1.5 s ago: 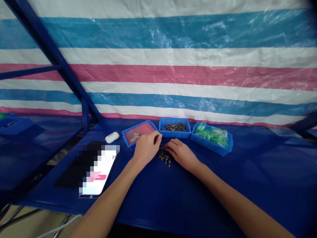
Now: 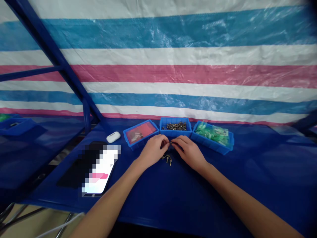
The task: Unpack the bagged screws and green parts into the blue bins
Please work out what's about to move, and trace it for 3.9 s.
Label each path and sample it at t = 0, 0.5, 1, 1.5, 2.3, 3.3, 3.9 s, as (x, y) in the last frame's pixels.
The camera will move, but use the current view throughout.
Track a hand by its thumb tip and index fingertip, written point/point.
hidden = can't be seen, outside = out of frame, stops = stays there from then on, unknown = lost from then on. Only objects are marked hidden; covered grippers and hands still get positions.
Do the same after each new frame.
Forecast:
left hand: (168, 144)/(169, 145) (171, 143)/(172, 144) (170, 141)/(171, 140) (171, 144)/(172, 142) (169, 142)/(171, 137) (156, 140)/(157, 138) (164, 138)/(164, 140)

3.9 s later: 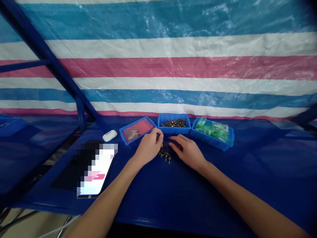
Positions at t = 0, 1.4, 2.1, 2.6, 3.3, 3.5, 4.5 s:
left hand: (162, 136)/(162, 138) (170, 142)/(171, 143) (166, 137)/(168, 137) (156, 131)/(158, 129) (164, 137)/(165, 138) (168, 142)/(171, 141) (162, 134)/(162, 136)
right hand: (171, 145)/(168, 140) (175, 143)/(170, 142) (174, 142)/(170, 141) (170, 143)/(165, 138) (172, 143)/(170, 141) (173, 143)/(172, 140) (169, 148)/(163, 143)

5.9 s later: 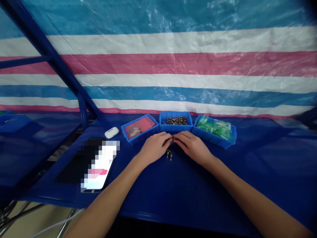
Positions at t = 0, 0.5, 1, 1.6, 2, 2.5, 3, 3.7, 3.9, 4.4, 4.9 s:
left hand: (171, 139)/(173, 142) (166, 129)/(166, 135) (165, 133)/(162, 138) (171, 138)/(171, 140) (172, 139)/(174, 141) (173, 140)/(173, 142) (172, 140)/(174, 142) (169, 133)/(165, 139) (168, 132)/(162, 141) (163, 130)/(160, 136) (173, 140)/(173, 142)
right hand: (176, 141)/(171, 139) (182, 127)/(185, 116) (174, 151)/(168, 149) (177, 139)/(175, 136) (177, 140)/(174, 136) (177, 140)/(173, 138) (176, 141)/(172, 139) (177, 133)/(175, 130) (180, 128)/(182, 123) (167, 150)/(164, 148) (176, 142)/(174, 141)

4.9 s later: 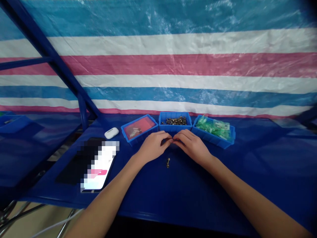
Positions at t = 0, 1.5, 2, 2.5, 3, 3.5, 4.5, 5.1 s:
small brass screw: hidden hidden (163, 148) (171, 137) (173, 137) (173, 138) hidden hidden
left hand: (172, 140)/(173, 142) (162, 129)/(160, 133) (163, 131)/(160, 137) (169, 135)/(170, 142) (172, 138)/(172, 142) (174, 140)/(173, 144) (161, 127)/(162, 135) (157, 137)/(161, 136)
right hand: (175, 142)/(173, 141) (165, 150)/(163, 149) (165, 149)/(165, 148) (175, 139)/(170, 137) (175, 140)/(173, 138) (177, 142)/(173, 140) (184, 126)/(185, 116) (163, 152)/(155, 150)

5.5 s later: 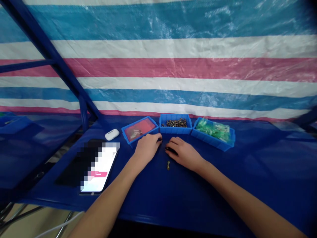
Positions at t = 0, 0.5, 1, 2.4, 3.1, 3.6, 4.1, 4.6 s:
small brass screw: (166, 149) (175, 145) (174, 142) (173, 140) hidden hidden hidden hidden
left hand: (160, 142)/(162, 140) (169, 146)/(169, 145) (173, 143)/(173, 143) (171, 136)/(170, 139) (164, 139)/(166, 138) (171, 142)/(172, 142) (172, 144)/(173, 144) (171, 141)/(171, 142)
right hand: (168, 151)/(166, 150) (177, 145)/(176, 143) (177, 143)/(174, 137) (175, 142)/(172, 140) (174, 148)/(172, 147) (176, 144)/(172, 138) (176, 144)/(174, 144) (175, 146)/(172, 144)

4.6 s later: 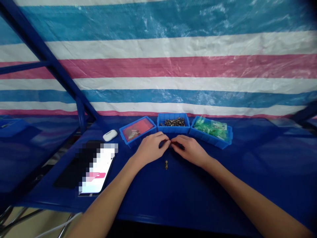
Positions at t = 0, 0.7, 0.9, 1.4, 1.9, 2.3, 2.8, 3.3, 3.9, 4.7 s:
small brass screw: hidden (166, 145) (166, 145) (166, 145) (166, 145) (166, 145) (168, 145) (170, 140) (169, 140) hidden
left hand: (168, 141)/(169, 142) (161, 134)/(162, 134) (163, 135)/(163, 136) (169, 139)/(170, 142) (170, 141)/(171, 142) (160, 131)/(162, 130) (165, 138)/(166, 138) (169, 142)/(170, 144) (167, 135)/(167, 137) (162, 131)/(163, 135)
right hand: (173, 145)/(170, 144) (170, 142)/(166, 140) (172, 142)/(170, 142) (174, 142)/(170, 140) (174, 142)/(170, 139) (178, 129)/(177, 120) (170, 145)/(168, 145) (173, 143)/(171, 142) (173, 141)/(170, 139) (169, 162)/(165, 162)

